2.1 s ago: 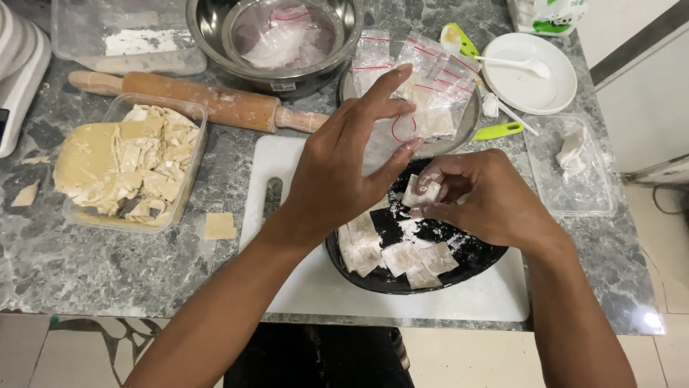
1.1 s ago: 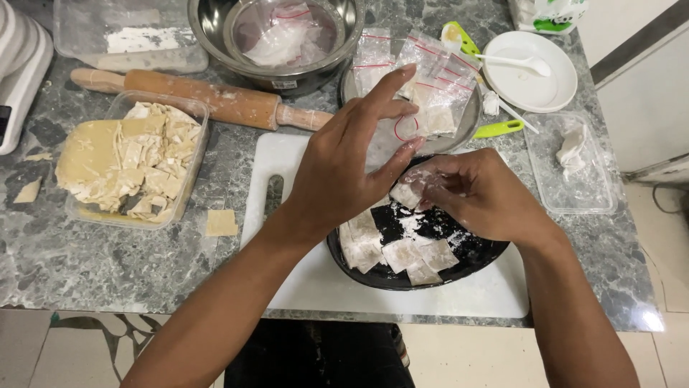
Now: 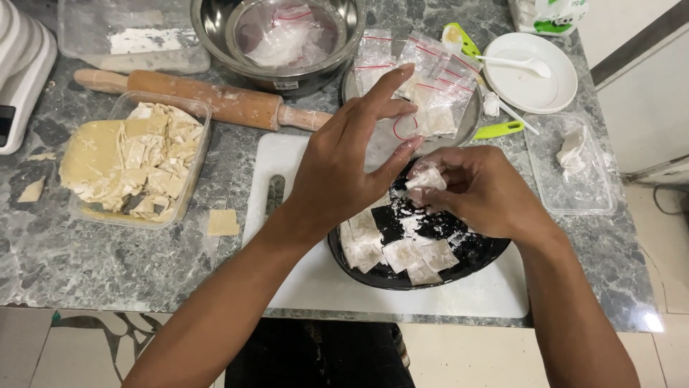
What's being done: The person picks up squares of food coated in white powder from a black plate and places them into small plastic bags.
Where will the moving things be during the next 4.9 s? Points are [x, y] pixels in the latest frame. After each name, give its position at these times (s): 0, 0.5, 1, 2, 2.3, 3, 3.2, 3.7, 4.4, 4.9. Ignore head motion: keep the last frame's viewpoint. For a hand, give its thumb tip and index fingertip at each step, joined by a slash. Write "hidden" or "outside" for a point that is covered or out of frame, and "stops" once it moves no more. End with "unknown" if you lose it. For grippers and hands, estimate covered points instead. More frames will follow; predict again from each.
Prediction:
small clear zip bag with red seal: [390, 139] [390, 140] [390, 139] [390, 138] [391, 138] [400, 139] [408, 144] [411, 147] [414, 153] [410, 154]
powder-coated dough square: [425, 182] [425, 182] [422, 185] [420, 187] [421, 184] [447, 170] [468, 150] [451, 146] [443, 144] [438, 150]
left hand: [420, 138]/[406, 77] [420, 137]/[406, 78] [419, 139]/[405, 77] [421, 137]/[408, 76] [419, 137]/[406, 77] [430, 157]/[412, 80] [432, 161]/[422, 90] [433, 171]/[424, 93] [433, 183]/[432, 96] [414, 171]/[434, 98]
right hand: [409, 199]/[403, 177] [412, 197]/[405, 181] [419, 181]/[405, 177] [418, 203]/[407, 176] [417, 197]/[405, 162] [451, 174]/[439, 162] [467, 151]/[474, 135] [459, 141]/[470, 132] [452, 138]/[463, 126] [447, 145]/[454, 136]

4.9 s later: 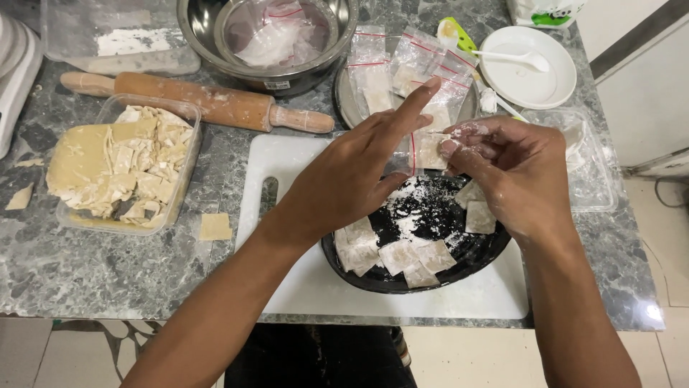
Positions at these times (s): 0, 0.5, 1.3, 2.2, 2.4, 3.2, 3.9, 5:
small clear zip bag with red seal: [401, 156] [405, 159] [401, 152] [487, 107] [511, 95] [396, 99] hidden hidden
powder-coated dough square: [432, 150] [425, 151] [398, 155] [471, 123] [502, 108] hidden hidden hidden
left hand: [409, 172]/[425, 98] [431, 185]/[427, 98] [430, 177]/[424, 94] [386, 118]/[329, 36] [340, 84]/[274, 20] [399, 158]/[396, 138] [383, 148]/[378, 142] [419, 149]/[382, 63]
right hand: [442, 145]/[448, 135] [441, 147]/[447, 136] [412, 173]/[439, 108] [511, 109]/[501, 110] [540, 80]/[531, 84] outside/[371, 15] [294, 9]/[316, 13] [421, 127]/[433, 131]

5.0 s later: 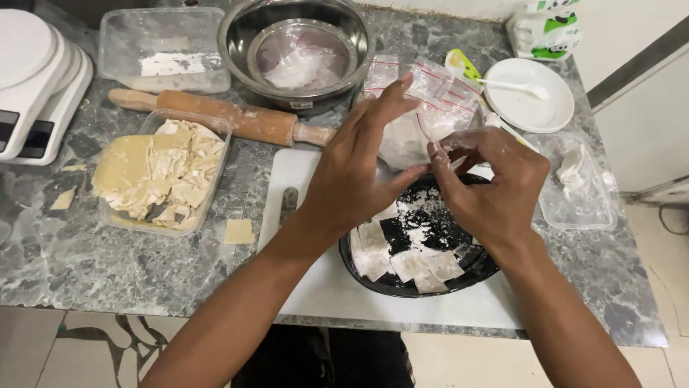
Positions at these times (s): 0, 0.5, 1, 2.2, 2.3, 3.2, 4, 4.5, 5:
small clear zip bag with red seal: [407, 136] [416, 142] [418, 152] [435, 160] [432, 155] [393, 127] [405, 134] [412, 144] [415, 150]
powder-coated dough square: [388, 210] hidden hidden hidden hidden [387, 206] [435, 183] [453, 161] [450, 151]
left hand: [434, 162]/[406, 86] [440, 167]/[417, 94] [438, 173]/[431, 111] [444, 186]/[444, 131] [442, 182]/[441, 126] [409, 134]/[396, 90] [415, 150]/[412, 107] [425, 162]/[424, 117] [432, 168]/[427, 107]
right hand: [436, 142]/[447, 146] [423, 164]/[443, 149] [399, 194]/[418, 158] [398, 211]/[409, 165] [405, 202]/[414, 167] [397, 215]/[395, 194] [429, 183]/[429, 185] [453, 167]/[455, 159] [457, 149]/[473, 142]

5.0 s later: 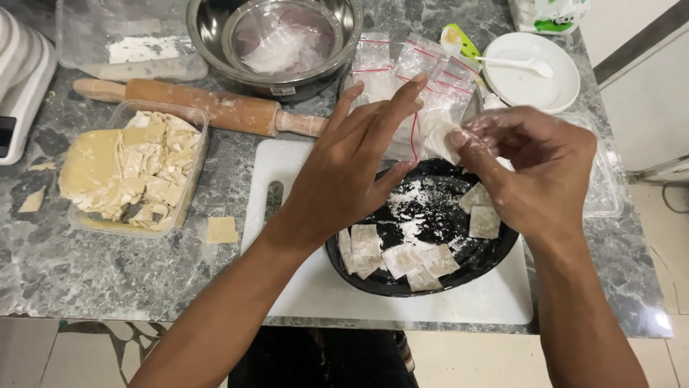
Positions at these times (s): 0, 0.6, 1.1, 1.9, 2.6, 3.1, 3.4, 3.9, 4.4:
small clear zip bag with red seal: [403, 140] [407, 148] [410, 145] [441, 143] [498, 99] [406, 96] [377, 99] hidden hidden
powder-coated dough square: [442, 140] [436, 152] [416, 145] [433, 145] [488, 113] [404, 116] hidden hidden hidden
left hand: [423, 158]/[414, 91] [422, 169]/[426, 100] [433, 170]/[422, 96] [423, 154]/[407, 83] [349, 94]/[303, 40] [370, 111]/[347, 64] [406, 161]/[404, 144] [401, 155]/[398, 145] [399, 146]/[395, 140]
right hand: [451, 137]/[468, 129] [438, 146]/[454, 138] [416, 168]/[433, 144] [448, 150]/[471, 110] [535, 78]/[544, 74] [423, 88]/[422, 78] [368, 11]/[365, 4] [300, 25]/[296, 36] outside

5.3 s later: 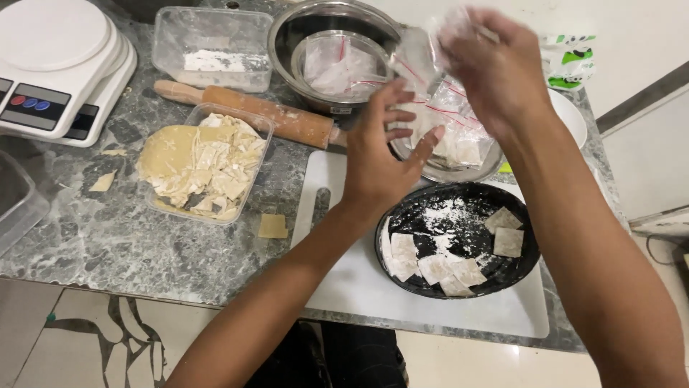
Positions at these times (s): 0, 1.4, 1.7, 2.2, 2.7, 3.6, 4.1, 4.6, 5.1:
small clear zip bag with red seal: [418, 59] [462, 149] [450, 149] [459, 159] [457, 163] [496, 148] [485, 164] [479, 149] [463, 162]
left hand: [439, 131]/[403, 82] [463, 162]/[451, 120] [458, 157]/[452, 133] [459, 169]/[461, 146] [449, 169]/[465, 143] [473, 179]/[474, 125] [461, 144]/[439, 98] [446, 144]/[430, 77] [481, 188]/[489, 132]
right hand: [446, 37]/[446, 22] [515, 137]/[560, 109] [455, 173]/[464, 151] [466, 173]/[474, 132] [471, 176]/[472, 160] [452, 182]/[467, 133] [450, 196]/[444, 180] [492, 162]/[469, 164] [510, 194]/[466, 197]

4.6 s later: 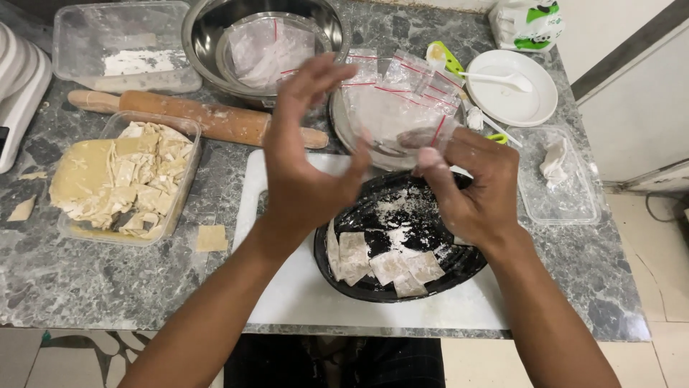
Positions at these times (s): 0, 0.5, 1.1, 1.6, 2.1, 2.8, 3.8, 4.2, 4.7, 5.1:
small clear zip bag with red seal: [409, 138] [391, 155] [364, 124] [360, 123] [361, 122] [362, 124] [361, 127] [363, 128] [367, 133] [373, 138]
powder-coated dough square: [353, 247] [353, 247] [353, 247] [351, 243] [403, 198] [405, 201] [406, 205] [407, 197] [409, 194] [412, 187]
left hand: [365, 137]/[328, 61] [419, 181]/[410, 119] [394, 142]/[362, 87] [388, 138]/[348, 77] [390, 139]/[349, 79] [392, 141]/[350, 80] [392, 141]/[351, 81] [391, 140]/[355, 82] [396, 149]/[364, 88] [399, 156]/[381, 104]
right hand: [421, 152]/[404, 154] [434, 191]/[406, 191] [443, 145]/[444, 128] [356, 253]/[350, 221] [402, 199]/[395, 196] [404, 199]/[426, 220] [397, 223]/[400, 205] [397, 203]/[389, 204] [403, 201]/[393, 201] [407, 194]/[396, 194]

